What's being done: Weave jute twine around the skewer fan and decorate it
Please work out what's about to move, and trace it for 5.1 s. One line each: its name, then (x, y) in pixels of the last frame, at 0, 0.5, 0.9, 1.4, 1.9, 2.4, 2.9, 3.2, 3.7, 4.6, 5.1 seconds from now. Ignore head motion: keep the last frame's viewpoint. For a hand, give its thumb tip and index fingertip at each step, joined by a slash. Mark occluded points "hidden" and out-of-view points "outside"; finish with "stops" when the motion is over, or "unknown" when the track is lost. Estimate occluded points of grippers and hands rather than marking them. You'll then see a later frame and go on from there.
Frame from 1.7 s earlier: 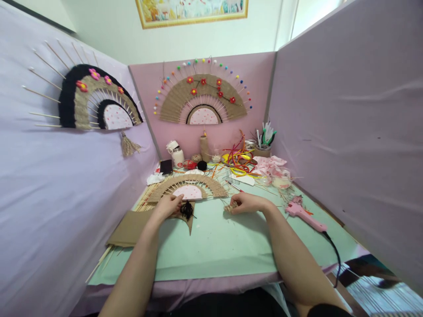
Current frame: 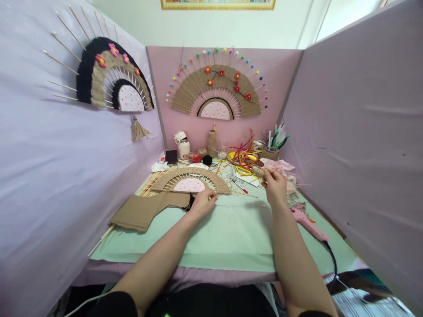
length of jute twine: (256, 174) (236, 182) (224, 187) (236, 180) (242, 176) (224, 188) (226, 189) (225, 190) (221, 196) (220, 201) (228, 193)
left hand: (217, 197)/(218, 200) (227, 199)/(223, 186) (225, 192)/(223, 194) (210, 184)/(210, 192) (226, 206)/(223, 206) (225, 192)/(224, 191) (221, 193)/(218, 199) (210, 185)/(207, 190) (221, 189)/(220, 186) (201, 180)/(200, 187) (219, 195)/(225, 204)
right hand: (264, 169)/(263, 171) (243, 177)/(243, 176) (232, 185)/(230, 184) (244, 177)/(245, 175) (251, 173)/(253, 173) (231, 186)/(230, 184) (243, 176)/(245, 176) (238, 180)/(239, 181) (230, 186)/(229, 185) (236, 186)/(237, 186) (244, 176)/(245, 176)

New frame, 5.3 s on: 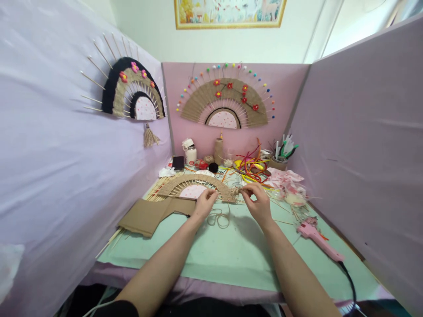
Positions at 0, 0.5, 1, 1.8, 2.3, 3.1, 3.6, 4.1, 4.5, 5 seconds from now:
length of jute twine: (225, 208) (225, 204) (228, 205) (225, 213) (223, 210) (223, 213) (223, 211) (223, 215) (220, 220) (227, 219)
left hand: (218, 191)/(217, 193) (227, 200)/(229, 198) (232, 210)/(233, 207) (227, 203)/(228, 198) (211, 188)/(211, 182) (226, 200)/(224, 201) (228, 199)/(225, 189) (226, 205)/(229, 205) (223, 203)/(225, 200) (232, 207)/(236, 207)
right hand: (243, 191)/(242, 191) (231, 199)/(230, 199) (238, 193)/(239, 193) (256, 183)/(258, 183) (252, 185)/(252, 184) (246, 191)/(244, 189) (239, 194)/(237, 192) (248, 187)/(248, 186) (258, 182)/(259, 184) (265, 184)/(266, 184)

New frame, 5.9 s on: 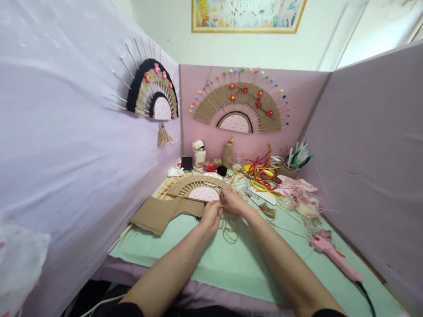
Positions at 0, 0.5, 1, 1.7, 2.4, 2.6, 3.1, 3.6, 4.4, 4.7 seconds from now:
woven jute skewer fan: (202, 188) (204, 182) (213, 169) (213, 175) stops
length of jute twine: (229, 229) (229, 229) (233, 225) (236, 224) (247, 223) (247, 223) (247, 223) (250, 219) (248, 230) (248, 230)
left hand: (224, 206)/(219, 203) (223, 191)/(224, 188) (214, 181)/(220, 177) (210, 183)/(217, 179) stops
right hand: (221, 204)/(220, 197) (230, 201)/(223, 191) (270, 180)/(264, 179) (254, 200)/(252, 205) (257, 192)/(255, 194) (256, 192)/(256, 193) (259, 190)/(260, 189) (256, 191)/(258, 192) (235, 205)/(232, 211) (234, 206)/(233, 212)

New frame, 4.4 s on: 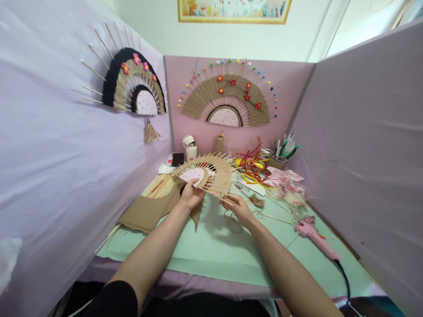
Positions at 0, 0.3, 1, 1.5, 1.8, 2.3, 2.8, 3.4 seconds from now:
length of jute twine: (236, 222) (236, 222) (236, 217) (235, 216) (238, 213) (239, 207) (244, 200) (249, 200)
right hand: (223, 199)/(221, 205) (222, 199)/(221, 205) (239, 187)/(238, 192) (240, 186)/(239, 192) (240, 187)/(241, 191) (237, 188)/(237, 191) (244, 184)/(242, 186) (247, 183)/(247, 185)

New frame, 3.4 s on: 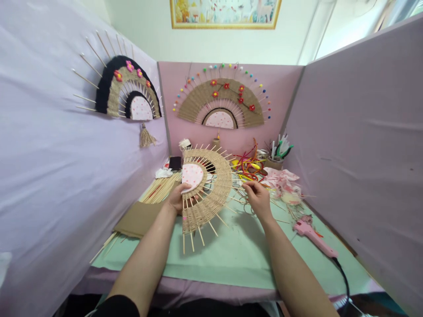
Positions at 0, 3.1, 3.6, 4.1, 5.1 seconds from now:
length of jute twine: (246, 202) (232, 208) (232, 208) (232, 208) (248, 203)

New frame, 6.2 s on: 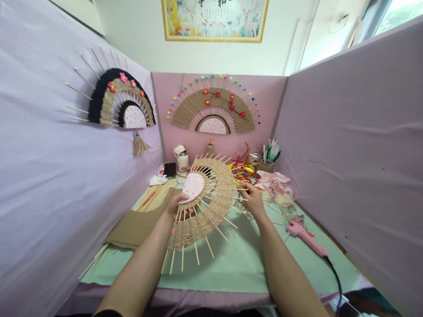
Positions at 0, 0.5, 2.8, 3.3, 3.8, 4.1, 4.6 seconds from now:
woven jute skewer fan: (205, 195) hidden hidden (197, 212) (199, 214) (200, 216) (201, 219)
length of jute twine: (242, 203) (240, 215) (242, 212) (242, 212) (244, 210) stops
right hand: (238, 186)/(238, 191) (230, 192)/(233, 198) (230, 192)/(231, 196) (235, 189)/(233, 189) (245, 184)/(243, 184) (241, 185)/(240, 188) (237, 187)/(236, 189)

